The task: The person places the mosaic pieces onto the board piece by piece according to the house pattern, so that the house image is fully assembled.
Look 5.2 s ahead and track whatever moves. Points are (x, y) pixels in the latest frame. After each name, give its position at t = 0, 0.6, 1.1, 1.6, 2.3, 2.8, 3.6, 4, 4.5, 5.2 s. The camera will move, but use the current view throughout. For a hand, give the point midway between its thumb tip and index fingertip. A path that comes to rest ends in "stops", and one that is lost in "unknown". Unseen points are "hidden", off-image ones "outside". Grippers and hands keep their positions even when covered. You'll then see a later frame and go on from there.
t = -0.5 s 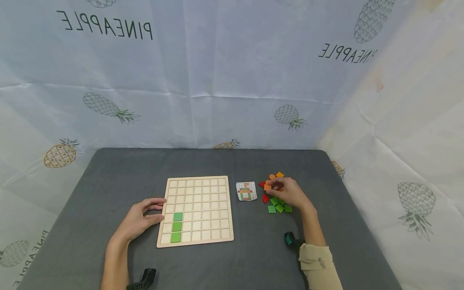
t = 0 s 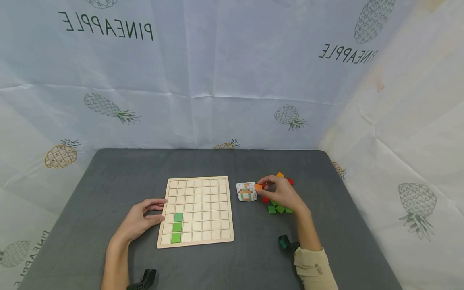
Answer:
orange square tile: (259, 187) (241, 192) (223, 203) (202, 220) (187, 235) stops
right hand: (258, 192) (239, 195) (221, 207) (198, 225) (184, 241) (184, 243) (196, 225) (210, 211) (233, 196) (266, 184)

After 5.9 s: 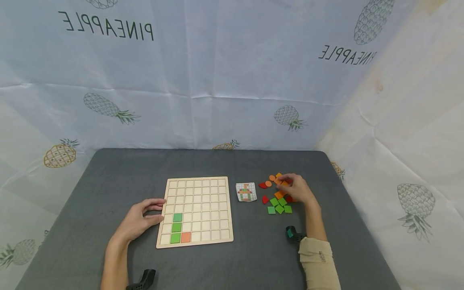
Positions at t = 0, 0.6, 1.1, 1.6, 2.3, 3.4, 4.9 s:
orange square tile: (278, 182) (278, 182) (277, 182) (274, 182) (261, 178) (217, 206) (196, 236)
right hand: (279, 185) (279, 184) (278, 184) (275, 184) (261, 182) (216, 210) (194, 241)

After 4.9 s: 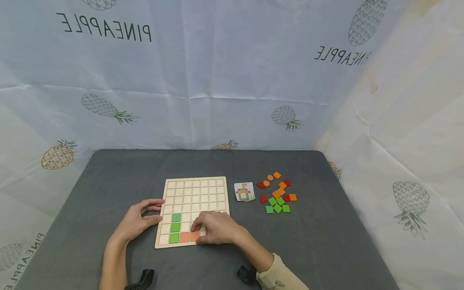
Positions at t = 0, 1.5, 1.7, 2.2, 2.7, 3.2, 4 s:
sea-green square tile: (269, 209) hidden hidden hidden (269, 209) (269, 209) (259, 205)
right hand: (193, 241) (241, 205) (250, 205) (264, 208) (269, 212) (270, 214) (258, 209)

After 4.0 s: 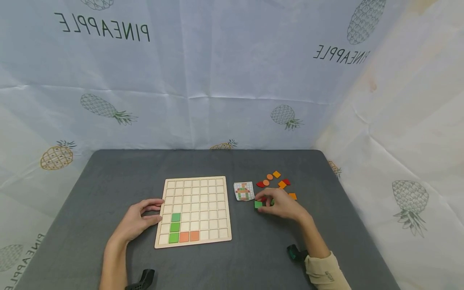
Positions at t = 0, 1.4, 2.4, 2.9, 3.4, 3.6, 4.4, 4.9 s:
sea-green square tile: (258, 205) (214, 208) (203, 215) stops
right hand: (257, 209) (211, 212) (200, 219) (201, 218) (215, 209) (225, 205) (258, 201) (268, 201)

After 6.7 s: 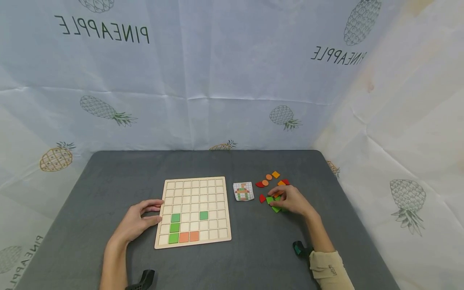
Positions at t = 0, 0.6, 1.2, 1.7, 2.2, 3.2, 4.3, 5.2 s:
lime-green square tile: (270, 201) (270, 200) (269, 200) (268, 196) (252, 197) (215, 212) (204, 225) (204, 225)
right hand: (270, 204) (269, 204) (268, 204) (266, 200) (250, 202) (211, 216) (201, 230) (211, 221)

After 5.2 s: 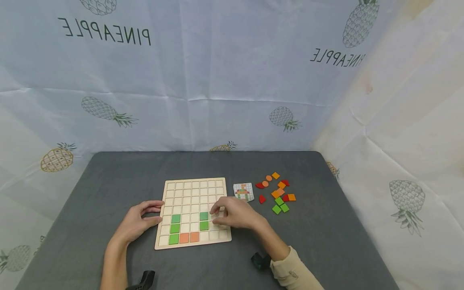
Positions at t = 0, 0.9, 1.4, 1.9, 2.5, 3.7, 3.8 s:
right hand: (211, 221) (248, 208) (266, 209) (275, 212) stops

